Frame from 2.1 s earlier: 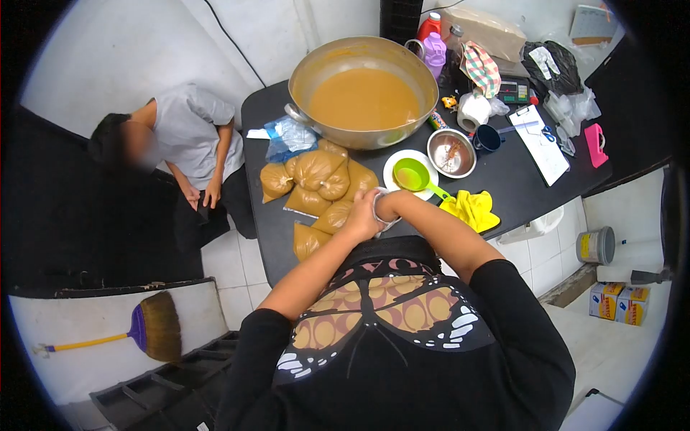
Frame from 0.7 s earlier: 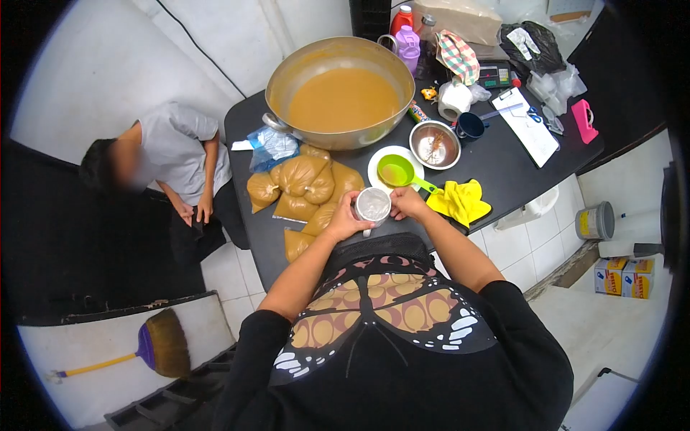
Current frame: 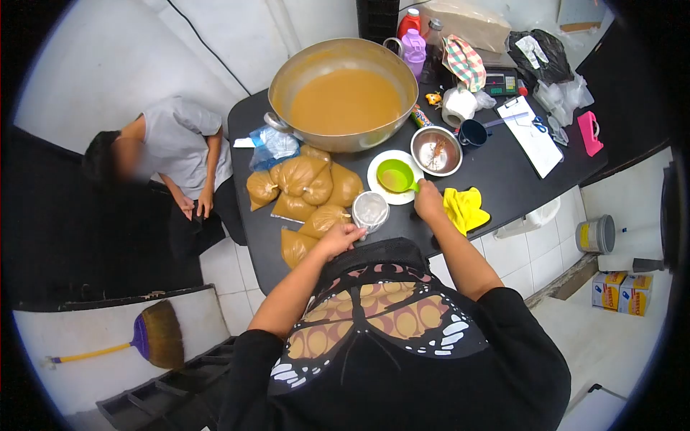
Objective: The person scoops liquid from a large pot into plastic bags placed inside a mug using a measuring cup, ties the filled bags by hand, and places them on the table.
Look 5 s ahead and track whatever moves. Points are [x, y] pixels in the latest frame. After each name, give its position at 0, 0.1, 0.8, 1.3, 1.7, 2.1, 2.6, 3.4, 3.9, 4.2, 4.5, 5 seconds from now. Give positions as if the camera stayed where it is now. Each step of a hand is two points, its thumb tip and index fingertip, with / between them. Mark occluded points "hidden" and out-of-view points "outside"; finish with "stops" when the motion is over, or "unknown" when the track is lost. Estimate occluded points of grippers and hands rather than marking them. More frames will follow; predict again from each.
green measuring cup: [397, 177] [398, 174] [382, 83] [336, 110] [328, 132] [323, 113] [368, 94] [383, 111] [401, 128] [406, 106] [377, 57] [357, 52]
white printed mug: [370, 213] [371, 213] [366, 206] [306, 199] [281, 194] [282, 190] [297, 193] [305, 185] [312, 144] [321, 130] [338, 110] [343, 103]
clear plastic bag: [370, 210] [371, 210] [366, 204] [305, 196] [278, 192] [280, 186] [293, 188] [300, 177] [308, 134] [320, 120] [339, 98] [343, 89]
left hand: [365, 231]/[363, 239] [364, 231]/[364, 238] [354, 218]/[353, 229] [291, 215]/[296, 220] [267, 212]/[274, 221] [267, 209]/[274, 222] [279, 211]/[285, 226] [283, 201]/[288, 218] [288, 158]/[291, 175] [301, 140]/[302, 156] [324, 116]/[322, 134] [332, 106]/[330, 122]
right hand: [417, 192]/[420, 188] [416, 193]/[420, 186] [417, 99]/[413, 95] [355, 117]/[354, 117] [358, 131]/[348, 133] [353, 119]/[349, 115] [397, 106]/[395, 102] [413, 128]/[410, 121] [432, 147]/[430, 135] [442, 128]/[436, 120] [426, 69]/[418, 66] [410, 50]/[402, 45]

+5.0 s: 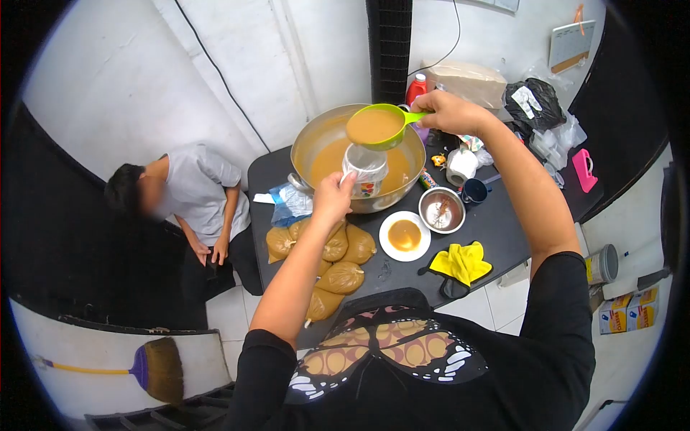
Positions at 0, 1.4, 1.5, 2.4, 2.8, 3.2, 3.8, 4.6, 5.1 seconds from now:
green measuring cup: [377, 126] [370, 113] [369, 112] [341, 105] [360, 108] [363, 149] [340, 195] [360, 172] [382, 188]
white printed mug: [364, 171] [359, 165] [359, 165] [350, 153] [348, 150] [324, 153] [293, 165] [296, 190] [346, 236]
clear plastic bag: [364, 158] [359, 152] [359, 152] [349, 140] [348, 139] [323, 147] [293, 160] [294, 184] [346, 231]
left hand: [355, 173]/[352, 187] [347, 169]/[348, 182] [346, 167]/[347, 180] [337, 157]/[339, 170] [335, 155]/[337, 168] [311, 165]/[315, 175] [279, 179]/[285, 187] [280, 205]/[287, 214] [329, 248]/[332, 256]
right hand: [423, 127]/[416, 121] [411, 102]/[404, 96] [410, 100]/[403, 95] [376, 123]/[376, 115] [398, 112]/[394, 103] [383, 154]/[379, 150] [366, 196]/[360, 195] [386, 180]/[383, 174] [409, 200]/[406, 193]

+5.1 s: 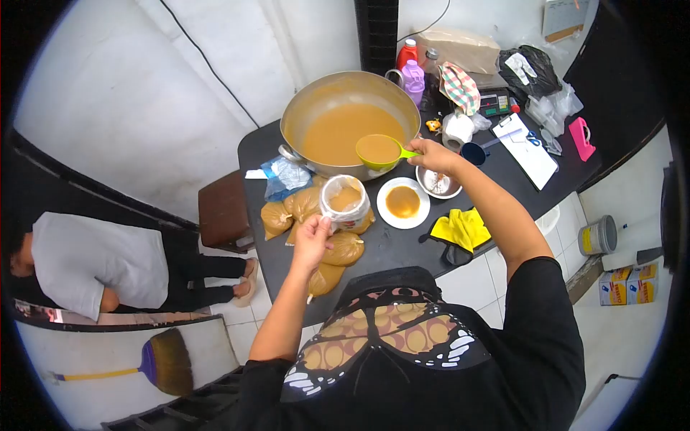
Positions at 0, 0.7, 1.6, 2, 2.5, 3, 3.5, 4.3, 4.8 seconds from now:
green measuring cup: [379, 151] [404, 201] [396, 231] [395, 233] [394, 232] [392, 230] [392, 228] [394, 213] [397, 215]
white printed mug: [345, 203] [383, 244] [372, 253] stops
clear plastic bag: [344, 197] [386, 230] [374, 234] [373, 234] [372, 234] [374, 235] [376, 235] [382, 233] [383, 235]
left hand: [327, 217]/[330, 225] [371, 244]/[373, 250] [369, 233]/[369, 236] [366, 231]/[366, 233] [365, 231]/[366, 232] [364, 231]/[364, 232] [364, 231]/[362, 230] [370, 224]/[368, 224] [373, 222]/[370, 218]
right hand: [409, 162]/[405, 156] [435, 218]/[434, 206] [427, 246]/[428, 233] [426, 244]/[427, 232] [426, 241]/[424, 229] [426, 237]/[424, 225] [428, 233]/[425, 224] [431, 227]/[431, 214] [433, 230]/[434, 218]

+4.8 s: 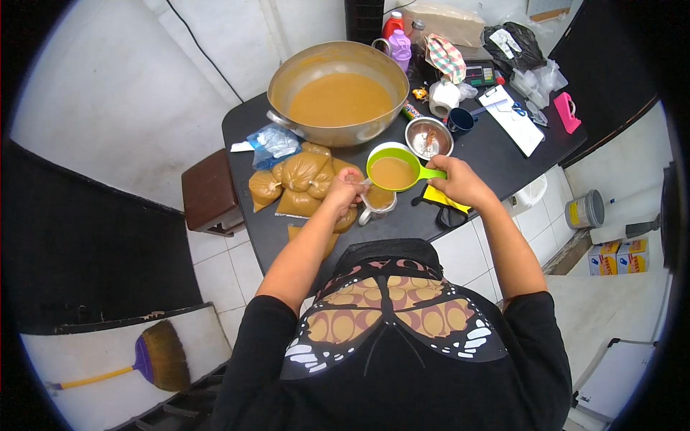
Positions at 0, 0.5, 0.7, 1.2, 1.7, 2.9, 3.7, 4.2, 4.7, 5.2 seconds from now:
green measuring cup: [395, 170] [395, 171] [395, 170] [395, 171] [394, 171] [392, 172] [389, 170] [390, 163] [386, 160] [383, 160]
left hand: [367, 184]/[364, 179] [367, 185]/[369, 182] [356, 187]/[366, 185] [364, 192]/[366, 180] [363, 192]/[366, 180] [361, 196]/[364, 168] [362, 197]/[366, 167] [362, 193]/[364, 163] [365, 195]/[366, 169] [365, 194]/[367, 168]
right hand: [432, 183]/[431, 172] [434, 183]/[433, 172] [434, 183]/[433, 171] [433, 183]/[433, 173] [433, 182]/[433, 170] [431, 180]/[430, 168] [426, 178]/[425, 169] [426, 179]/[424, 174] [423, 187]/[421, 185] [421, 194]/[421, 192]

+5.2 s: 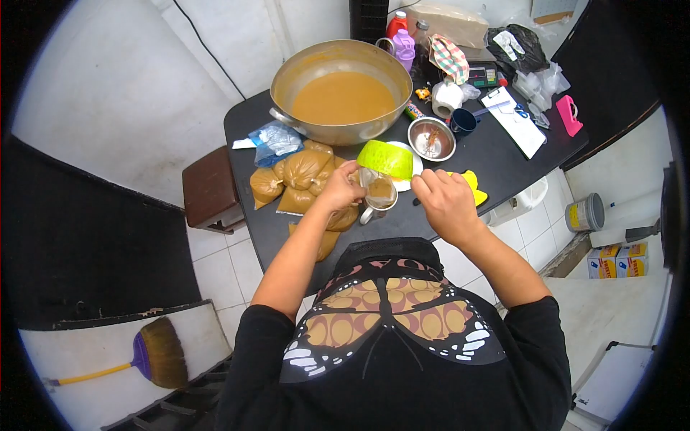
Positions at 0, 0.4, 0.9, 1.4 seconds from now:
green measuring cup: [386, 159] [386, 165] [406, 158] [405, 162]
right hand: [423, 194]/[424, 193] [423, 198]/[422, 194] [424, 178]/[424, 174] [426, 175]/[432, 167]

